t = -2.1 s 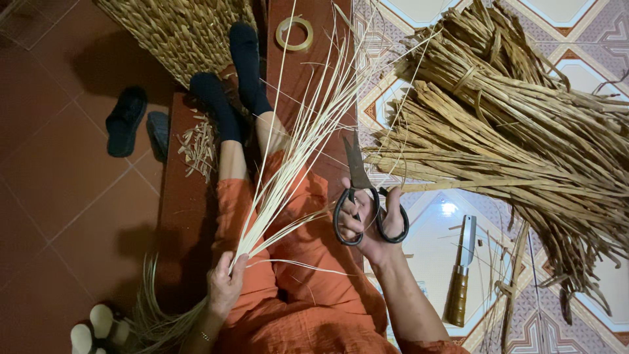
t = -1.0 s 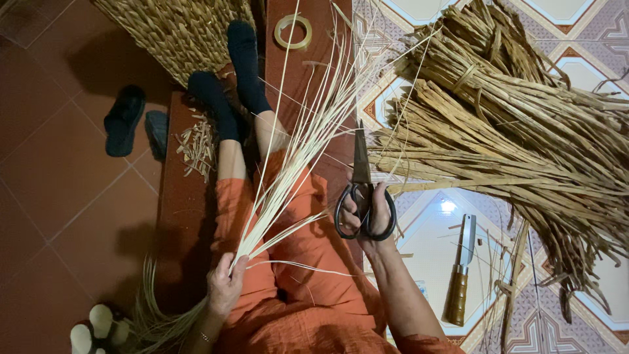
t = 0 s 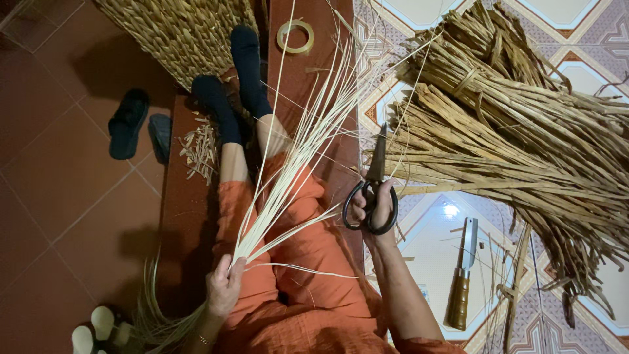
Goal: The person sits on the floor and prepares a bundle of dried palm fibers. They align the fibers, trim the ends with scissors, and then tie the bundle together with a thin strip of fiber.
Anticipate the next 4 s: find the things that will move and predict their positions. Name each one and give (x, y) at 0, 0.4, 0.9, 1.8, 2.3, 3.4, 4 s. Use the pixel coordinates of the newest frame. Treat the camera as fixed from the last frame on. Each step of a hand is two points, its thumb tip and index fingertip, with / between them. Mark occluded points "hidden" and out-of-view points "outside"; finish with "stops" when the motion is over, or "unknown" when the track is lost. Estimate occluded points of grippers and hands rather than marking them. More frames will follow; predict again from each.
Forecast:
bundle of thin pale palm fibers: (276, 196) (275, 197) (274, 197) (258, 192) (265, 194) stops
large black scissors: (374, 184) (356, 179) (357, 172) (388, 203) (385, 224) (353, 176) (371, 181)
left hand: (241, 260)/(236, 263) (238, 261)/(236, 266) (238, 259)/(235, 266) (226, 253)/(220, 262) (232, 256)/(231, 258) (233, 260)/(233, 264) (230, 259)/(228, 262)
right hand: (392, 181)/(360, 172) (380, 169)/(345, 184) (370, 162)/(345, 164) (400, 198)/(371, 194) (412, 224)/(368, 216) (372, 160)/(337, 166) (386, 172)/(364, 177)

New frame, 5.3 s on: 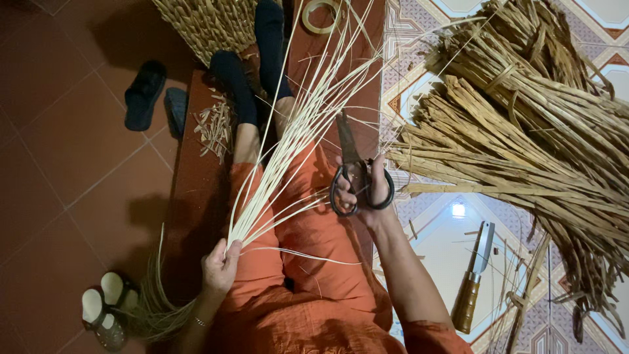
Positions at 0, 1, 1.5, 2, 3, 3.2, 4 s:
bundle of thin pale palm fibers: (271, 180) (274, 182) (284, 191) (285, 191) (302, 204) (300, 205) (298, 211)
large black scissors: (355, 167) (361, 197) (353, 178) (344, 184) (378, 216) (373, 219) (360, 233)
left hand: (236, 243)/(231, 255) (243, 240)/(237, 249) (251, 245)/(243, 253) (252, 245)/(245, 254) (269, 252)/(264, 237) stops
right hand: (388, 155)/(337, 161) (366, 197)/(350, 208) (344, 201)/(356, 154) (338, 201)/(344, 165) (382, 246)/(384, 197) (375, 252)/(376, 198) (373, 248)/(360, 218)

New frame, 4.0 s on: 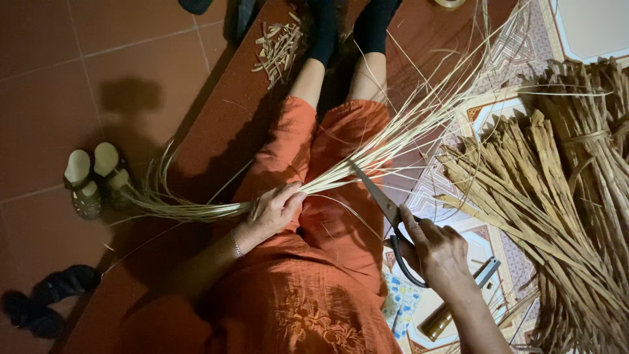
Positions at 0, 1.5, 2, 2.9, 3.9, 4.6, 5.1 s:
bundle of thin pale palm fibers: (344, 171) (361, 179) (370, 190) (375, 217) (381, 225) (380, 220) (369, 190)
large black scissors: (393, 218) (414, 201) (489, 209) (436, 238) (465, 218) (468, 234) (480, 260)
left hand: (301, 197)/(300, 185) (305, 208)/(307, 193) (308, 214)/(314, 198) (310, 224)/(327, 213) (326, 248)/(335, 214) (322, 225)/(333, 210) (310, 200)/(312, 189)
right hand: (398, 237)/(402, 205) (407, 215)/(420, 190) (474, 212)/(490, 203) (435, 255)/(454, 231) (453, 229)/(476, 208) (461, 239)/(477, 229) (485, 265)/(475, 261)

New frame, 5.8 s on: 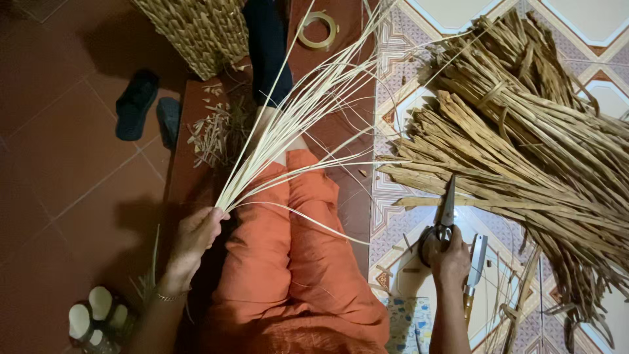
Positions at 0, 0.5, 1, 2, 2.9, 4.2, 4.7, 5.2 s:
bundle of thin pale palm fibers: (260, 157) (257, 162) (228, 149) (176, 151) (268, 175) (285, 207) (282, 207) (288, 198)
left hand: (216, 211)/(227, 221) (221, 217)/(227, 224) (195, 208)/(205, 219) (159, 215)/(174, 226) (244, 220)/(250, 222) (254, 226)/(254, 227) (252, 227)/(254, 228) (261, 227)/(261, 228)
right hand: (432, 236)/(455, 224) (432, 240)/(458, 229) (436, 244)/(457, 230) (420, 208)/(417, 217) (326, 240)/(321, 233) (302, 198)/(303, 191) (305, 198)/(302, 187) (311, 197)/(307, 187)

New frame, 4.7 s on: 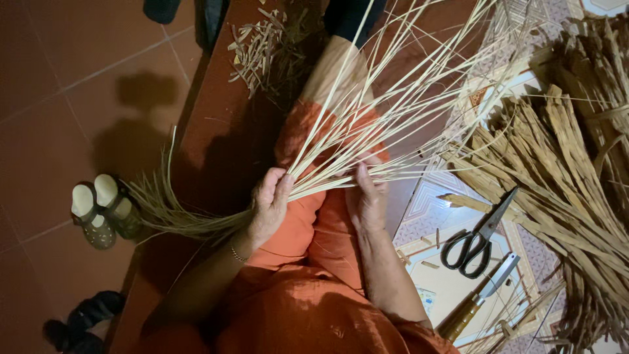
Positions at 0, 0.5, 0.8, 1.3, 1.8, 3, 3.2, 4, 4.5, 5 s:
bundle of thin pale palm fibers: (329, 167) (339, 159) (330, 136) (334, 136) (361, 175) (516, 166) (523, 157) (464, 168) (468, 170) (470, 176)
left hand: (290, 178)/(290, 178) (299, 181)/(298, 181) (292, 173)/(291, 171) (290, 168)/(288, 153) (325, 195)/(326, 184) (331, 167)/(319, 154) (335, 167)/(333, 155) (339, 173)/(332, 176) (346, 176)/(335, 175) (347, 184)/(339, 183)
right hand: (361, 168)/(359, 152) (366, 167)/(365, 153) (340, 213)/(321, 209) (350, 164)/(336, 157) (328, 200)/(330, 172) outside outside (475, 205)/(463, 197) (434, 210)/(435, 212) (461, 179)/(460, 187)

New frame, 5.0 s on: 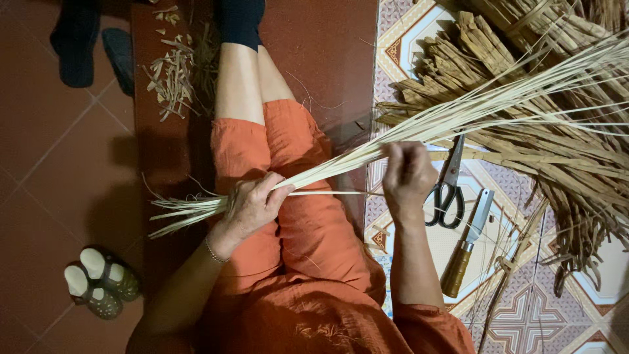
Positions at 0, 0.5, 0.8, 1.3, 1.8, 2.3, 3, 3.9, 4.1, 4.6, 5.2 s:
bundle of thin pale palm fibers: (403, 135) (403, 129) (397, 129) (395, 152) (393, 147) (399, 146) (405, 138) (416, 140) (408, 155) (438, 172) (439, 155)
left hand: (290, 184)/(283, 186) (292, 178)/(284, 181) (289, 173)/(281, 177) (296, 188)/(288, 182) (285, 171)/(280, 178) (283, 171)/(281, 177) (286, 173)/(280, 174) (265, 188)/(271, 163) (248, 176)/(258, 159) (233, 181)/(225, 176) (144, 170)/(138, 164)
right hand: (395, 140)/(396, 149) (399, 157)/(399, 161) (293, 233)/(298, 229) (340, 181)/(336, 174) (341, 188)/(337, 183) (343, 191)/(338, 187) (359, 191)/(351, 181) (415, 115)/(393, 133) (474, 107)/(452, 145) (562, 121)/(532, 154) (543, 118)/(518, 149)

